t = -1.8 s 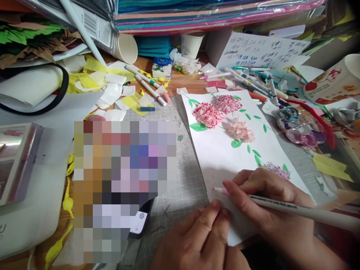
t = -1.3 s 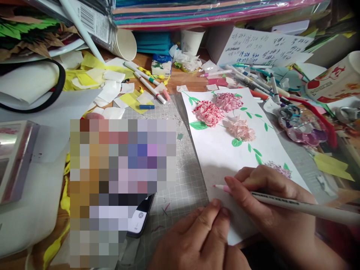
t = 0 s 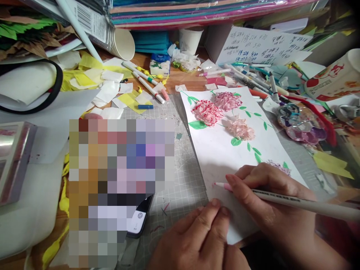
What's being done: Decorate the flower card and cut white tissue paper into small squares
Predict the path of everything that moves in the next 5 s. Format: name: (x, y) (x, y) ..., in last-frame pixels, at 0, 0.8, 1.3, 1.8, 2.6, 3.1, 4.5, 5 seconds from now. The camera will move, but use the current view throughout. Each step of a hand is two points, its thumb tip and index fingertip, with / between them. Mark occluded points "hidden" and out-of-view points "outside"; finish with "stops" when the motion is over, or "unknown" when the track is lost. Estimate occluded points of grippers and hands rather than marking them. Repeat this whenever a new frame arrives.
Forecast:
white marker with pink tip: (288, 200) (288, 200) (287, 201) (288, 201) (288, 201) (288, 201) (274, 209) (303, 220)
left hand: (223, 245)/(219, 254) (222, 244)/(219, 253) (221, 249)/(216, 256) (221, 249)/(218, 255) (221, 248)/(219, 256) (223, 249)/(219, 258) (233, 254)/(218, 255) outside/(221, 258)
right hand: (228, 179)/(242, 196) (228, 176)/(240, 194) (227, 179)/(241, 197) (230, 178)/(244, 197) (228, 179)/(245, 199) (230, 178)/(244, 199) (240, 193)/(253, 205) (240, 189)/(252, 212)

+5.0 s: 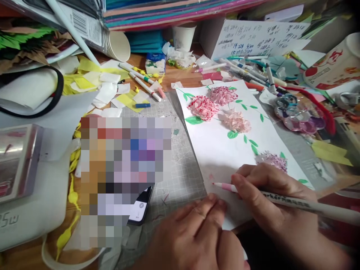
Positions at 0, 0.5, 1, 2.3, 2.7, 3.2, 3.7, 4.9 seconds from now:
white marker with pink tip: (290, 202) (284, 199) (283, 200) (283, 197) (283, 198) (285, 196) (290, 196) (289, 213)
left hand: (238, 252)/(218, 242) (217, 240)/(215, 243) (215, 241)/(214, 243) (214, 240)/(215, 242) (217, 240)/(217, 243) (221, 243)/(216, 245) (218, 240)/(220, 241) (224, 246)/(216, 247)

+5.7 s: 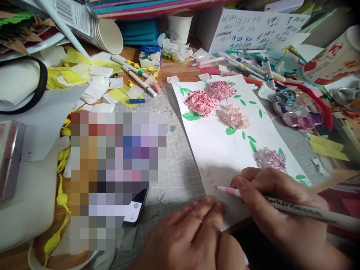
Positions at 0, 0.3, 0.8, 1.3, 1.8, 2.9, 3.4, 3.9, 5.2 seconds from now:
white marker with pink tip: (292, 208) (289, 204) (294, 205) (292, 214) (293, 211) (312, 201) hidden outside (310, 149)
white card with paper flowers: (235, 145) (235, 145) (235, 145) (236, 145) (235, 145) (228, 146) (232, 143) (232, 143) (242, 146)
small white marker cap: hidden hidden hidden hidden hidden (240, 253) outside outside hidden
left hand: (220, 242)/(215, 246) (218, 245)/(214, 248) (224, 252)/(215, 248) (236, 257)/(217, 245) (222, 243)/(217, 244) (241, 257)/(224, 242) outside outside (209, 155)/(202, 167)
right hand: (236, 181)/(248, 200) (235, 179)/(247, 198) (241, 180)/(251, 199) (235, 185)/(245, 204) (238, 184)/(249, 203) (263, 170)/(268, 164) unknown

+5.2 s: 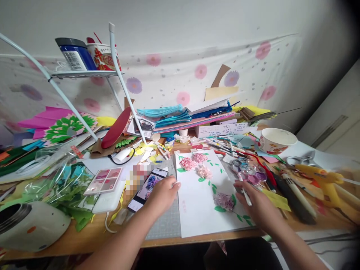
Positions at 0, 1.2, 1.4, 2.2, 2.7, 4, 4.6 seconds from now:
white marker with pink tip: (245, 194) (257, 173) (265, 171) (251, 173) (245, 184) hidden hidden
white card with paper flowers: (208, 189) (215, 174) (216, 171) (208, 181) (208, 181) (208, 181) (205, 183)
small white marker cap: hidden hidden hidden (180, 176) (204, 187) hidden hidden
left hand: (180, 185)/(178, 191) (180, 169)/(183, 176) (179, 167)/(181, 171) (184, 175)/(184, 179) (209, 190)/(209, 196) (182, 177)/(182, 170) (183, 176)/(183, 171)
right hand: (237, 192)/(235, 188) (241, 170)/(246, 169) (247, 167)/(253, 166) (236, 172)/(239, 170) (240, 177)/(243, 185) (248, 148)/(250, 145) (228, 174)/(226, 175)

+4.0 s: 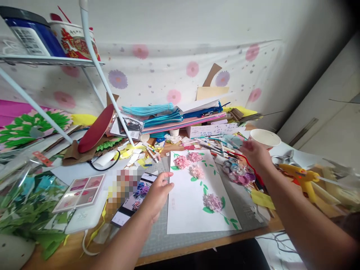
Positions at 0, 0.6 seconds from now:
right hand: (238, 150)/(239, 147) (219, 177)/(217, 177)

